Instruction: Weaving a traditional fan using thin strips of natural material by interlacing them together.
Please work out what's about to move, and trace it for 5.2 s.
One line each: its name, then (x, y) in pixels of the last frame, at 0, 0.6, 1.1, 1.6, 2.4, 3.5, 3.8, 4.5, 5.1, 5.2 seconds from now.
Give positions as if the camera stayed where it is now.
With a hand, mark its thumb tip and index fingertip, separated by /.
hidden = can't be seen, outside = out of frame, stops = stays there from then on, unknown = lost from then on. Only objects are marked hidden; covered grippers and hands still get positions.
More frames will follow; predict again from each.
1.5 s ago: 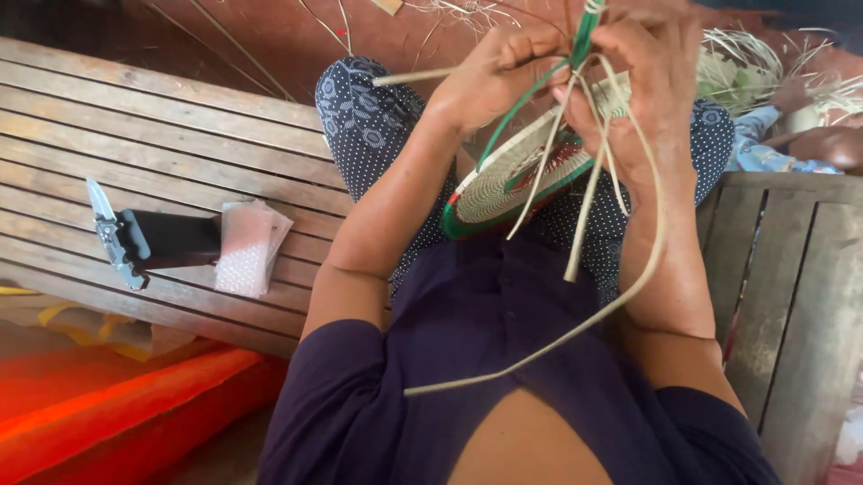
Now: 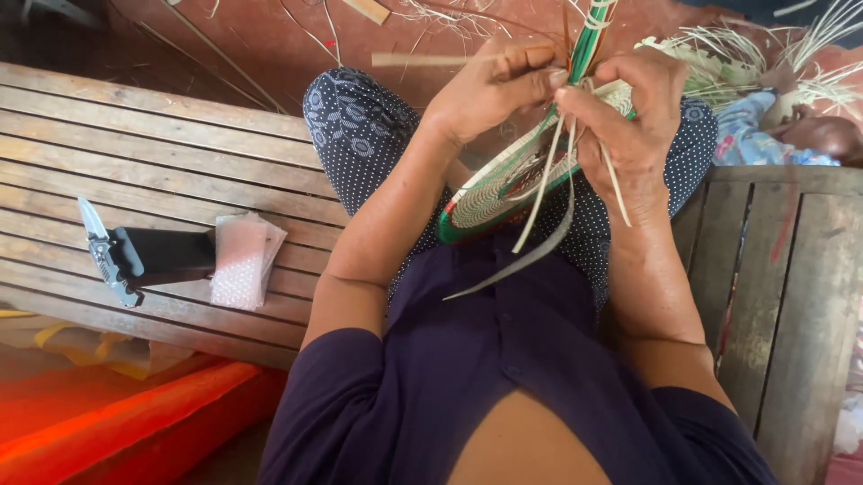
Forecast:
left hand: (568, 76)/(535, 98) (568, 98)/(549, 105) (543, 43)/(536, 63) (539, 55)/(524, 81) (539, 67)/(519, 84) (525, 66)/(490, 99) (527, 74)/(542, 67) (514, 71)/(492, 98) (510, 65)/(495, 94) (512, 67)/(503, 90)
right hand: (569, 84)/(559, 93) (579, 50)/(575, 63) (557, 47)/(558, 27) (550, 73)/(544, 53) (537, 33)/(550, 41) (534, 94)/(537, 77) (537, 93)/(529, 96) (541, 38)/(546, 39) (520, 106)/(526, 117) (512, 123)/(518, 122)

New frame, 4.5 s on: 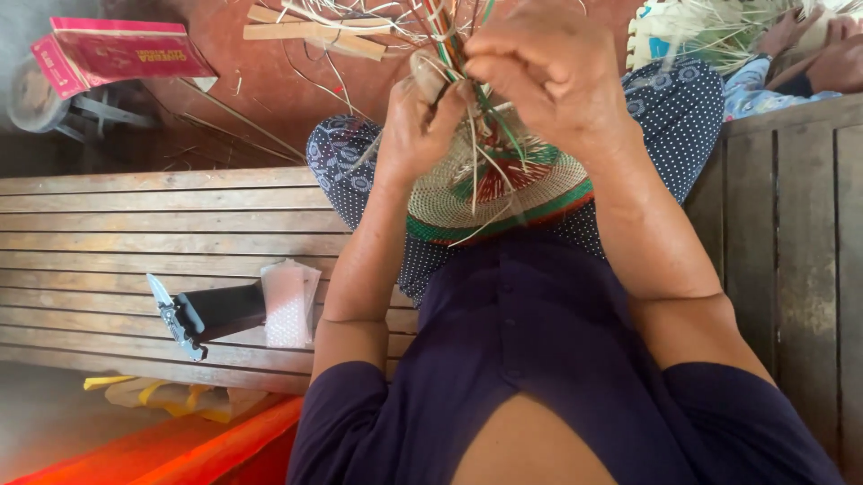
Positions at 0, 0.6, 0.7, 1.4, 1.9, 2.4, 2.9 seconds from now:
round woven fan with loose strips: (506, 162) (510, 162) (509, 162) (511, 161) (512, 155) (468, 168) (487, 156)
left hand: (462, 84)/(452, 113) (456, 80)/(455, 108) (458, 82)/(461, 102) (461, 93)/(449, 108) (461, 82)/(457, 105) (400, 140)/(407, 121) (423, 102)/(428, 86)
right hand: (465, 53)/(470, 52) (466, 117)/(477, 125) (469, 133)/(476, 130) (486, 109)/(492, 109) (524, 54)/(496, 52) (505, 203)/(485, 174) (476, 225)/(470, 180)

